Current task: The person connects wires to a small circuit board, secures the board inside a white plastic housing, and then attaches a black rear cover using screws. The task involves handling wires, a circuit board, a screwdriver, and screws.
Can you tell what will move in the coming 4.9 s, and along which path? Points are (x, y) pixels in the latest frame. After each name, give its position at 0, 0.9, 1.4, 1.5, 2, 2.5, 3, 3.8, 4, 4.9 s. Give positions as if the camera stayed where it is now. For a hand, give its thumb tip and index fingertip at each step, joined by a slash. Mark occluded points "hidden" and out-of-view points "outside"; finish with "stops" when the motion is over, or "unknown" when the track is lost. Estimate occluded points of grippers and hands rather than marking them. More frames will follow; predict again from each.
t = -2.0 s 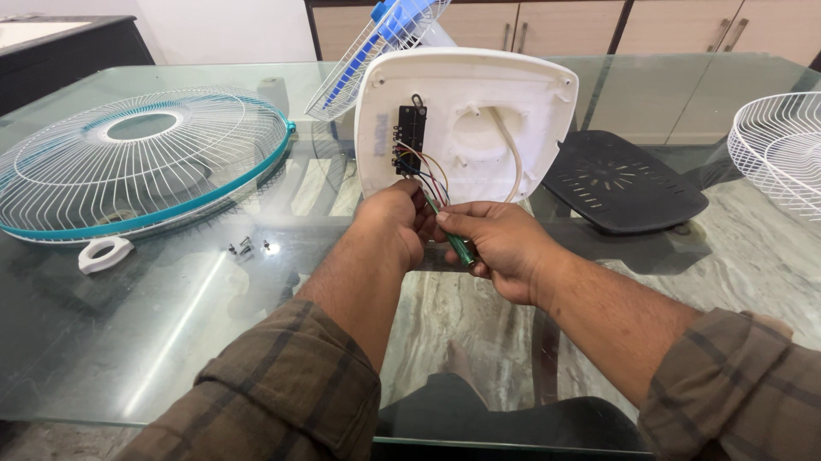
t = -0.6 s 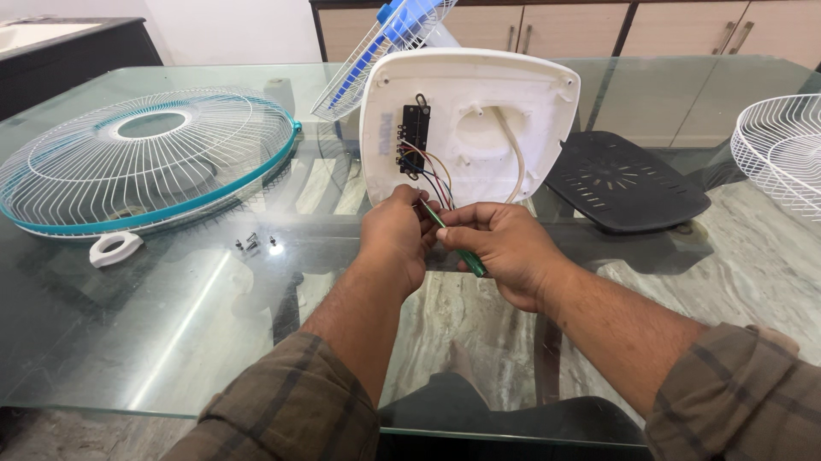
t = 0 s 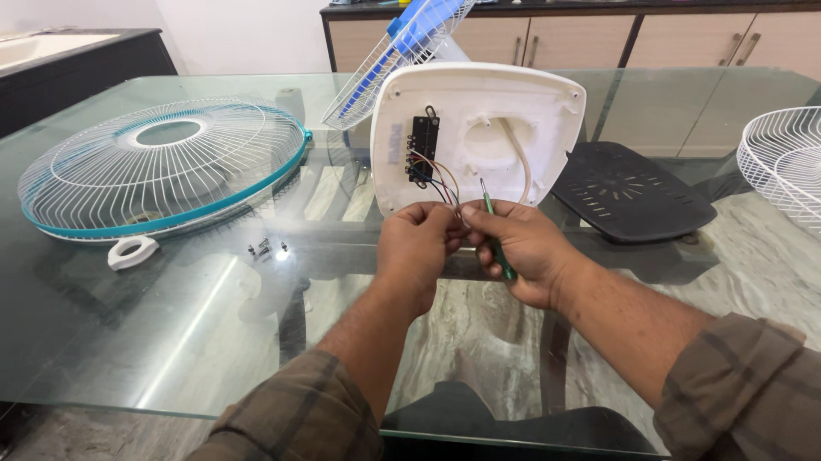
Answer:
green-handled screwdriver: (495, 236) (494, 235) (485, 242) (484, 243) (483, 245) (482, 247) (498, 237) (490, 222) (489, 223) (488, 132)
bundle of colored wires with white sleeve: (453, 201) (456, 212) (455, 206) (456, 203) (456, 202) (457, 202) (454, 202) (453, 203) (452, 202) (466, 225)
left hand: (449, 211)/(456, 216) (426, 195)/(436, 198) (436, 187)/(448, 198) (435, 190)/(447, 200) (430, 193)/(445, 199) (442, 192)/(452, 195) (437, 209)/(445, 207) (450, 208)/(462, 222) (450, 206)/(462, 224) (417, 162)/(429, 114)
right hand: (470, 212)/(467, 219) (486, 205)/(461, 213) (465, 212)/(453, 221) (459, 217)/(451, 228) (455, 227)/(446, 226) (454, 229)/(443, 228) (462, 219)/(462, 218) (462, 223)/(462, 222) (465, 222)/(470, 226) (447, 122)/(452, 129)

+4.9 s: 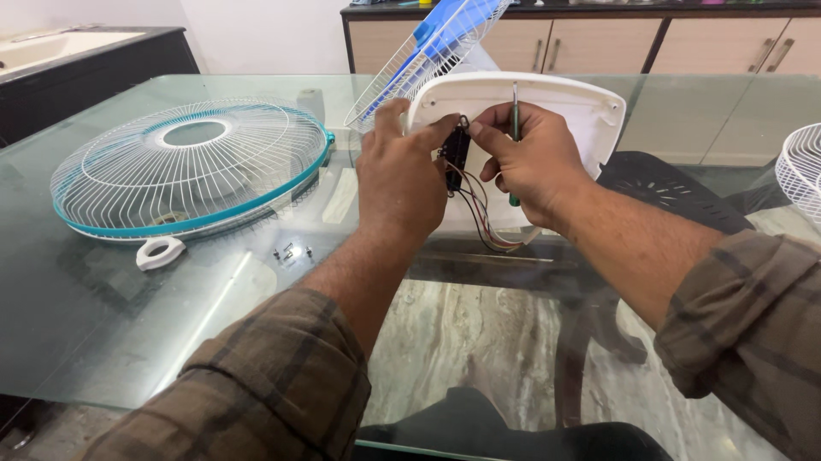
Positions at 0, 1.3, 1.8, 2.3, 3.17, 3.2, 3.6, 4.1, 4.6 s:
green-handled screwdriver: (514, 138) (520, 131) (512, 194) (484, 152) (485, 153) (485, 152) (484, 150) (484, 149) (487, 166)
left hand: (440, 166)/(454, 119) (456, 174)/(459, 119) (446, 166)/(439, 127) (454, 129)/(426, 77) (447, 130)/(421, 85) (447, 130)/(421, 84) (440, 132)/(418, 83) stops
right hand: (472, 127)/(477, 134) (470, 132)/(476, 137) (493, 135)/(489, 141) (488, 157)/(477, 148) (489, 157)/(476, 145) (488, 157)/(476, 145) (490, 159)/(478, 145) (487, 156)/(479, 143) (487, 152)/(468, 160)

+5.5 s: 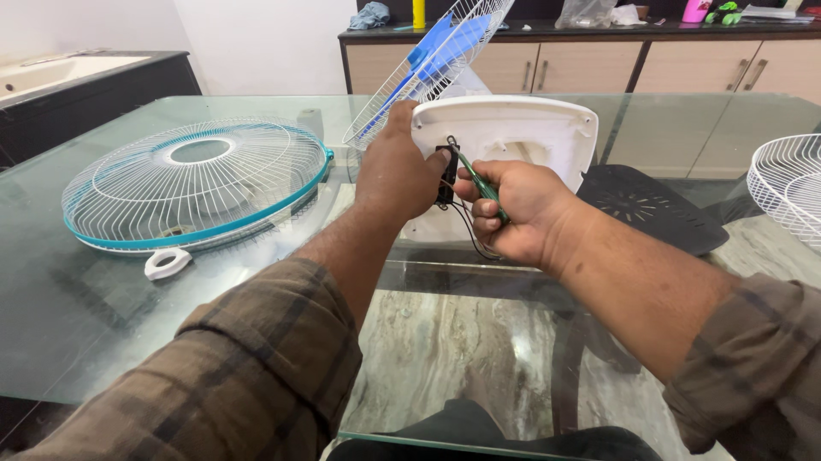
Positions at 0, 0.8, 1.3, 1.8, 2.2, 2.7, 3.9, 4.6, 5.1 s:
green-handled screwdriver: (481, 186) (476, 196) (463, 208) (463, 205) (457, 198) (453, 201) (450, 167) (451, 184) (448, 183)
left hand: (442, 156)/(412, 107) (459, 150)/(462, 166) (456, 160)/(460, 178) (455, 160)/(458, 180) (452, 173)/(463, 188) (455, 184)/(467, 191) (457, 171)/(458, 184) (449, 171)/(460, 177) (443, 170)/(465, 176)
right hand: (477, 165)/(467, 176) (463, 161)/(449, 175) (461, 199)/(448, 199) (463, 197)/(445, 199) (468, 194)/(462, 195) (566, 157)/(605, 138) (567, 186)/(570, 163) (568, 175)/(561, 172) (570, 175)/(561, 173)

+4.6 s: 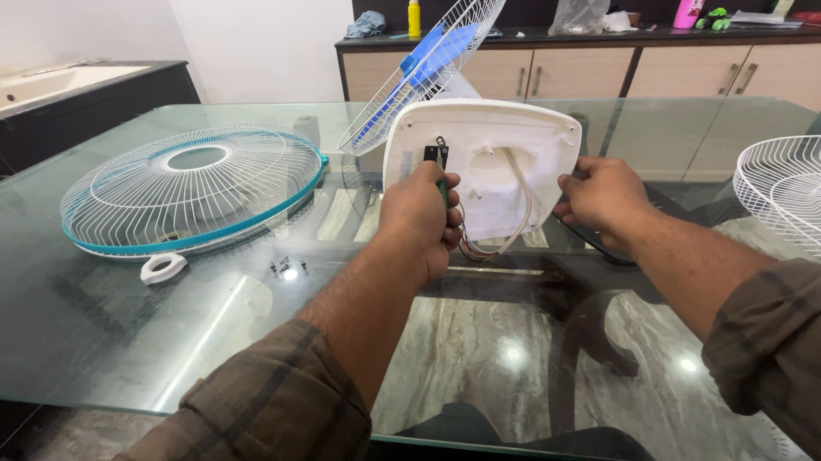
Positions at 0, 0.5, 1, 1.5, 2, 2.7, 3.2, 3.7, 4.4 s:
green-handled screwdriver: (444, 190) (441, 189) (447, 192) (437, 165) (438, 162) (438, 165) (438, 162) (440, 223) (293, 248)
bundle of colored wires with white sleeve: (480, 254) (480, 254) (480, 254) (480, 254) (480, 254) (480, 254) (480, 254) (480, 254) (462, 258)
left hand: (442, 177)/(452, 183) (436, 176)/(458, 181) (443, 171)/(459, 177) (444, 176)/(450, 184) (451, 177)/(442, 188) (446, 173)/(454, 180) (438, 180)/(437, 182) (451, 223)/(440, 225) (299, 247)/(298, 242)
right hand: (559, 179)/(552, 176) (560, 179)/(552, 178) (558, 186)/(552, 178) (562, 186)/(555, 182) (562, 187)/(555, 187) (561, 189)/(554, 189) (562, 190)/(554, 190) (551, 206)/(572, 194) (463, 291)/(469, 285)

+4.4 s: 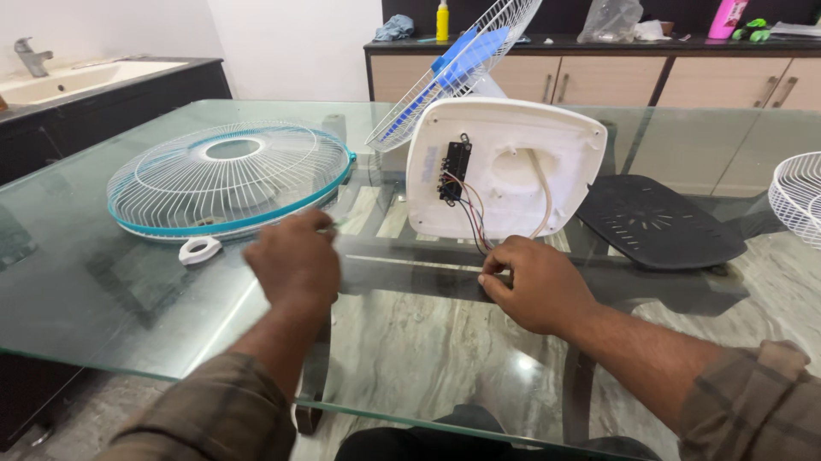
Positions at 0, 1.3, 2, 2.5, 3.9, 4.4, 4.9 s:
green-handled screwdriver: (326, 229) (243, 270) stops
black vented plastic cover: (652, 222) (652, 222) (652, 222) (652, 222) (666, 209) (648, 251) (564, 310)
bundle of colored wires with white sleeve: (488, 247) (513, 248) (518, 226) (518, 223) (506, 233) stops
left hand: (329, 231)/(328, 226) (422, 220)/(396, 176) (421, 226)/(407, 187) (422, 225)/(409, 190) (415, 225)/(386, 200) (477, 269)/(454, 260) (474, 297)/(458, 248)
right hand: (486, 281)/(492, 276) (531, 237)/(532, 241) (534, 188)/(527, 188) (530, 182)/(531, 188) (579, 234)/(595, 215) (536, 278)/(586, 278) (564, 242)/(576, 233)

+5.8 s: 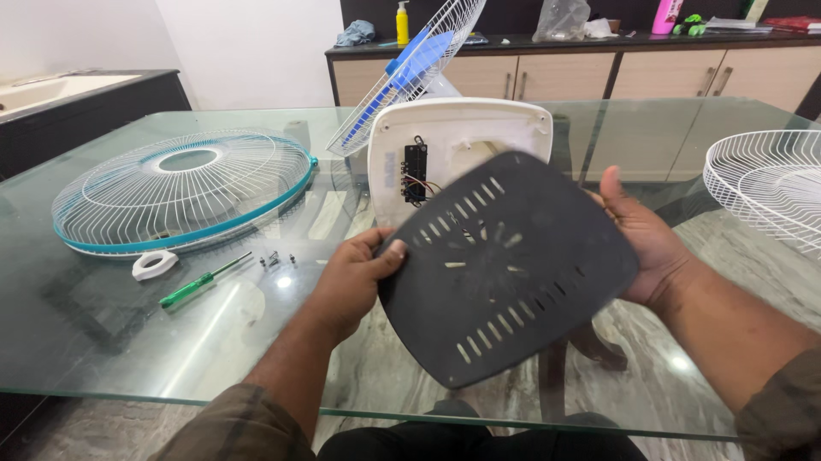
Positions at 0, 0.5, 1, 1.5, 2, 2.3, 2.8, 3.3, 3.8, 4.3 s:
black vented plastic cover: (503, 266) (450, 168) (487, 168) (475, 237) (482, 242) (482, 240) (463, 229) (466, 231) (476, 188) (473, 182)
left hand: (403, 243)/(414, 237) (415, 250)/(409, 226) (398, 237)/(380, 206) (396, 249)/(389, 238) (390, 256)/(390, 238) (395, 249)/(391, 233) (377, 233)/(365, 224) (380, 235)/(368, 223) (397, 203)/(373, 189) (403, 198)/(374, 189)
right hand: (612, 167)/(545, 197) (498, 248)/(500, 245) (573, 189)/(579, 166) (534, 243)/(532, 227) (533, 248)/(531, 232) (539, 242)/(539, 231) (549, 209)/(517, 202) (553, 149)/(490, 210) (596, 137)/(509, 176) (518, 220)/(519, 211)

